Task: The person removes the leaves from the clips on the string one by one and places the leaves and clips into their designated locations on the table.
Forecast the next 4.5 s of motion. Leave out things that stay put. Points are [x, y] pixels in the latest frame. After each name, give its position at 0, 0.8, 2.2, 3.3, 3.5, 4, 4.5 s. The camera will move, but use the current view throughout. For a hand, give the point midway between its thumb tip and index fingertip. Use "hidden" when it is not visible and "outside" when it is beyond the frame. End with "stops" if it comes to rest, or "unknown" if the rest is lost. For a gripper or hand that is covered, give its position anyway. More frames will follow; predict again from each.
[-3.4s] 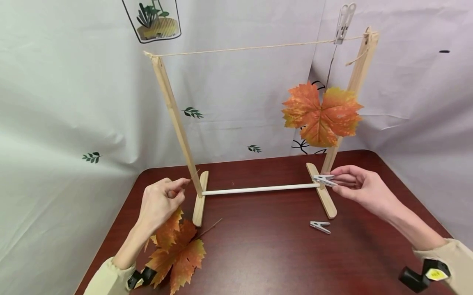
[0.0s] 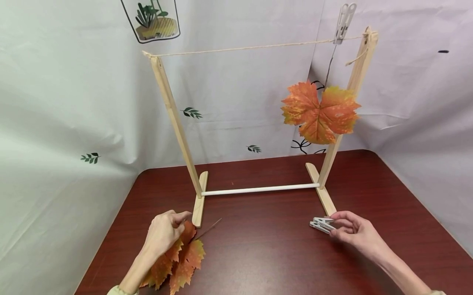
orange maple leaf: [159, 265] [161, 264] [157, 265] [154, 261] [155, 262] [149, 255] [149, 255]
white clothespin: [324, 223] [325, 230] [325, 236] stops
left hand: [180, 222] [184, 225] [189, 232] [189, 231] [189, 229] [190, 224] [202, 220]
right hand: [330, 230] [331, 236] [331, 242] [329, 243] [329, 243] [329, 243] [333, 236]

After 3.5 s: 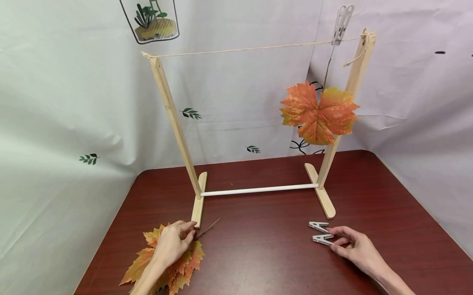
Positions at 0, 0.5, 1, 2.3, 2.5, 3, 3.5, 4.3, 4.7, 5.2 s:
orange maple leaf: [155, 264] [145, 261] stops
left hand: [188, 230] [189, 225] [201, 220] [240, 153] [246, 144] [258, 121] [278, 103] [298, 86] [311, 79] [317, 75]
right hand: [328, 243] [328, 243] [331, 236] [352, 158] [357, 142] [366, 106] [374, 71] [369, 30] [366, 13] [353, 8]

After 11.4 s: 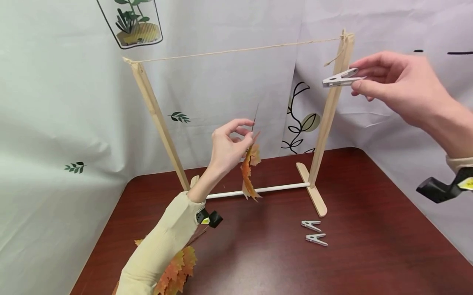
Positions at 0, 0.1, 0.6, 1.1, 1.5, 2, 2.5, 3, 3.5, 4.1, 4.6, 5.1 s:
orange maple leaf: [249, 167] [247, 170] [234, 181] [227, 191] [222, 198] [213, 207] [205, 215] [193, 225] [177, 237] [163, 248] [160, 256] [158, 263]
white clothespin: [342, 79] [342, 85] [347, 113] [349, 126] [348, 136] [345, 145] [345, 158] [343, 170] [344, 182] [341, 190] [343, 199] [340, 207]
left hand: [248, 130] [246, 132] [236, 144] [230, 155] [226, 160] [219, 167] [213, 175] [206, 185] [196, 194] [183, 205] [180, 212] [179, 219]
right hand: [351, 77] [352, 83] [354, 112] [358, 127] [355, 137] [353, 147] [352, 159] [351, 171] [351, 184] [348, 193] [349, 201] [345, 210]

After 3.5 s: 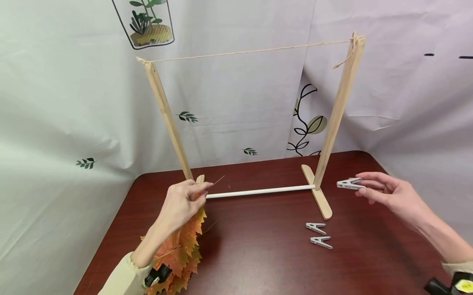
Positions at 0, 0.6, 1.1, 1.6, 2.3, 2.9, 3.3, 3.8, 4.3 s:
orange maple leaf: [183, 234] [170, 244] [167, 252] [164, 258] [162, 263] [160, 266] stops
white clothespin: [350, 184] [348, 193] [349, 201] [346, 210] [343, 218] [341, 223] [340, 226] stops
left hand: [202, 192] [190, 203] [186, 209] [185, 217] [187, 223] [187, 228] stops
right hand: [358, 186] [355, 196] [356, 204] [351, 212] [348, 221] [346, 226] [344, 227] [343, 229] [342, 231]

